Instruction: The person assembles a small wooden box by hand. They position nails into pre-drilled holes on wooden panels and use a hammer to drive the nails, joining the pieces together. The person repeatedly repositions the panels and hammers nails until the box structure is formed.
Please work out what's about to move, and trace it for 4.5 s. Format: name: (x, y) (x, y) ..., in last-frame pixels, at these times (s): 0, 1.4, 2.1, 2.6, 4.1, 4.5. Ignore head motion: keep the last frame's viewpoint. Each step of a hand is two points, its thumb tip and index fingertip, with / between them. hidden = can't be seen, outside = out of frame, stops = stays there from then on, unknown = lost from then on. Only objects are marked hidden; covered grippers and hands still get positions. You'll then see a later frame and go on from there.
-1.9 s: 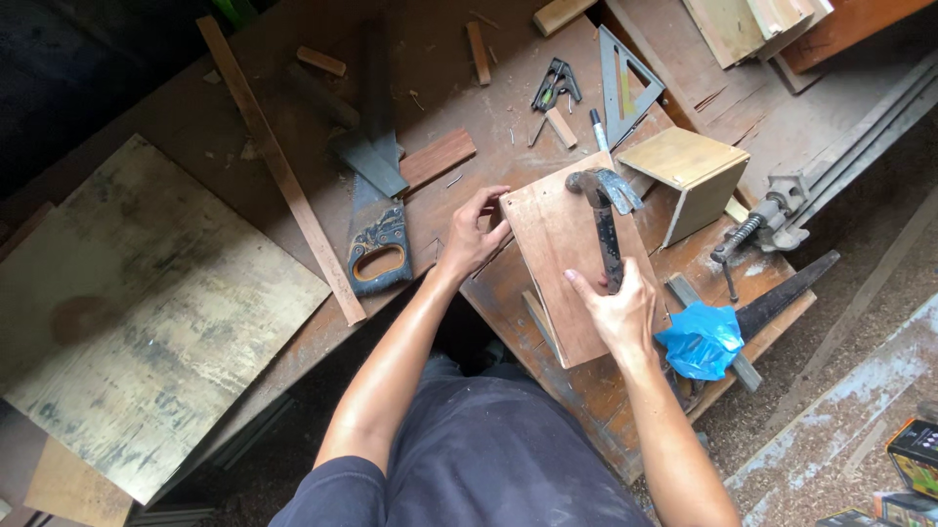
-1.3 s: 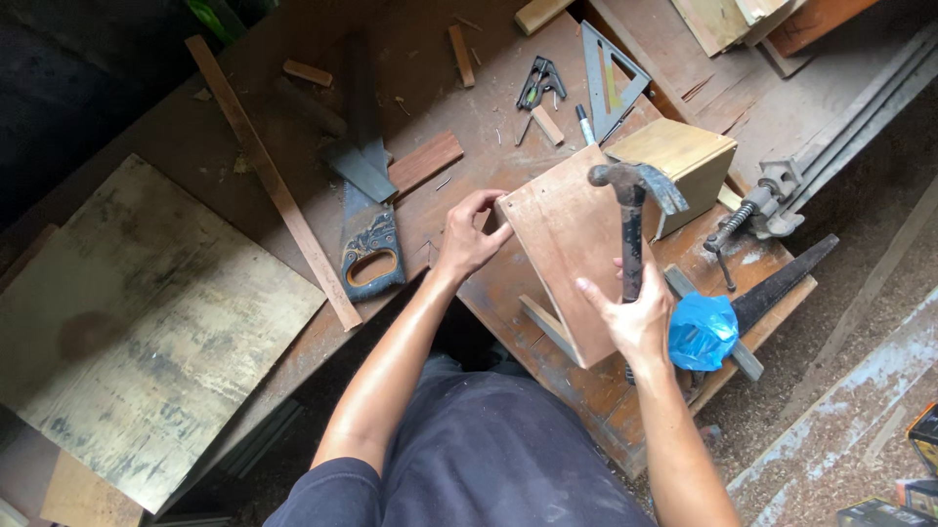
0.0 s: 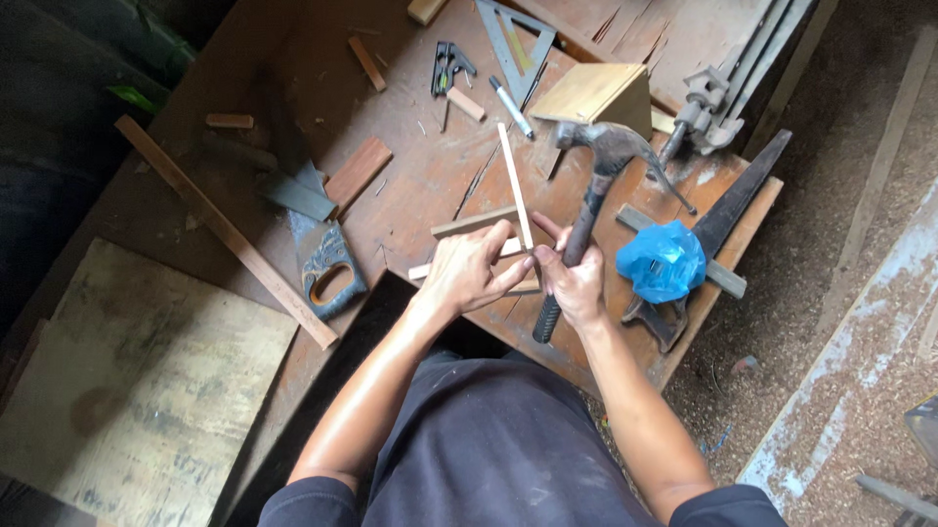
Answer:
claw hammer: (585, 222) (543, 227) (541, 215) (528, 219) (583, 263) (589, 296)
L-shaped assembly of reddish wooden panels: (506, 227) (486, 224) (484, 216) (481, 215) (518, 204) (514, 193)
left hand: (527, 263)/(501, 249) (497, 283)/(481, 255) (502, 265)/(474, 256) (499, 263)/(473, 255) (498, 252)/(492, 234) (497, 254)/(486, 240)
right hand: (542, 248)/(558, 250) (501, 270)/(527, 267) (504, 254)/(530, 250) (500, 249)/(526, 266) (572, 280)/(569, 279) (589, 311)/(573, 311)

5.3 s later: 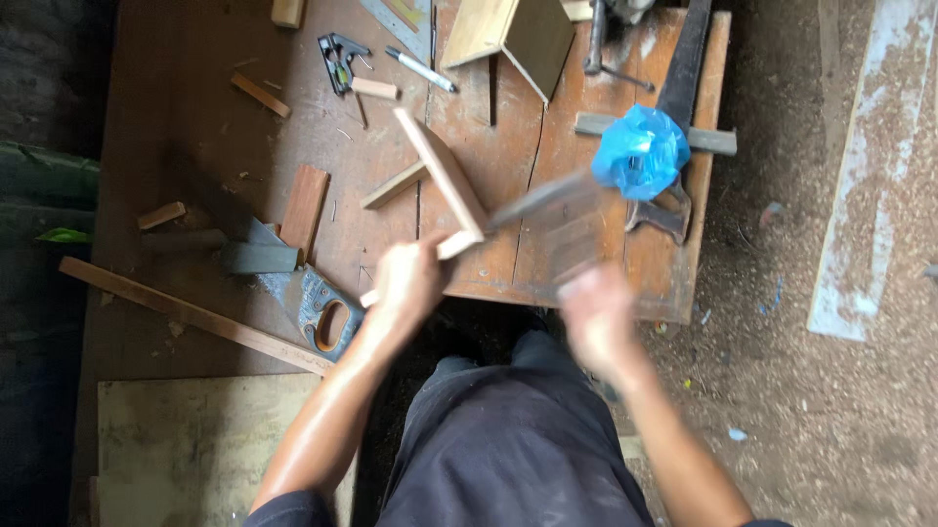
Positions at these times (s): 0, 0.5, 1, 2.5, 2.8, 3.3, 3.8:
claw hammer: (572, 256) (645, 240) (607, 238) (522, 275) (592, 228) (574, 261) (532, 261)
L-shaped assembly of reddish wooden panels: (444, 198) (445, 194) (442, 193) (425, 190) stops
left hand: (443, 256)/(444, 242) (444, 257)/(440, 246) (442, 252)/(441, 238) (438, 247)/(439, 234) (438, 248)/(433, 237) (434, 244)/(425, 230) (430, 245)/(425, 228)
right hand: (575, 269)/(585, 268) (632, 258)/(613, 263) (604, 263)/(593, 270) (518, 292)/(531, 283) (586, 247)/(593, 260) (572, 276)/(554, 258) (535, 280)/(518, 269)

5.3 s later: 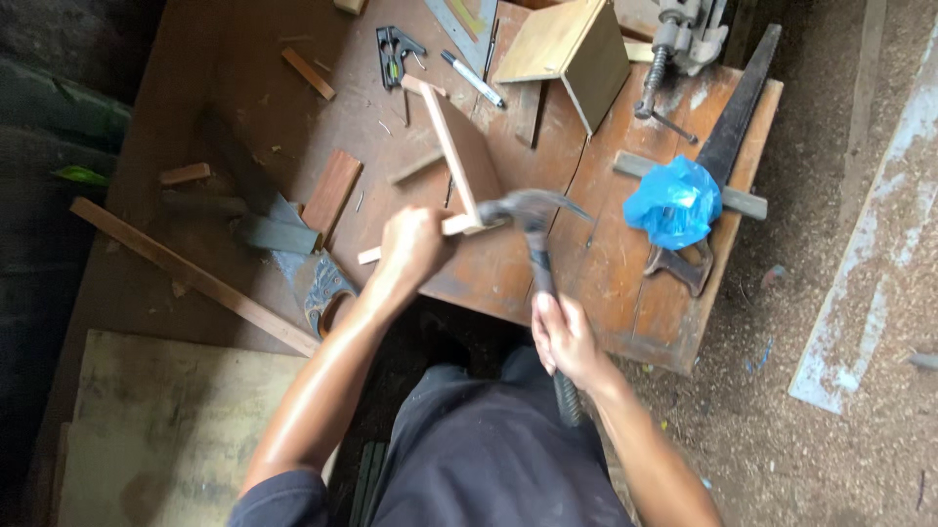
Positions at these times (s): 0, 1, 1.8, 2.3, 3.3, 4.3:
claw hammer: (544, 281) (564, 274) (580, 267) (548, 261) (454, 280) (545, 244)
folded grey sandpaper with yellow backing: (278, 236) (278, 236) (278, 236) (278, 236) (303, 266) (493, 277)
left hand: (454, 228)/(456, 225) (450, 229)/(455, 219) (453, 225)/(447, 197) (365, 279)/(349, 271) (237, 262)/(249, 265) (445, 273)/(436, 255)
right hand: (546, 298)/(540, 321) (572, 289)/(564, 308) (571, 283)/(571, 300) (527, 289)/(533, 291) (432, 325)/(450, 313) (508, 291)/(518, 276)

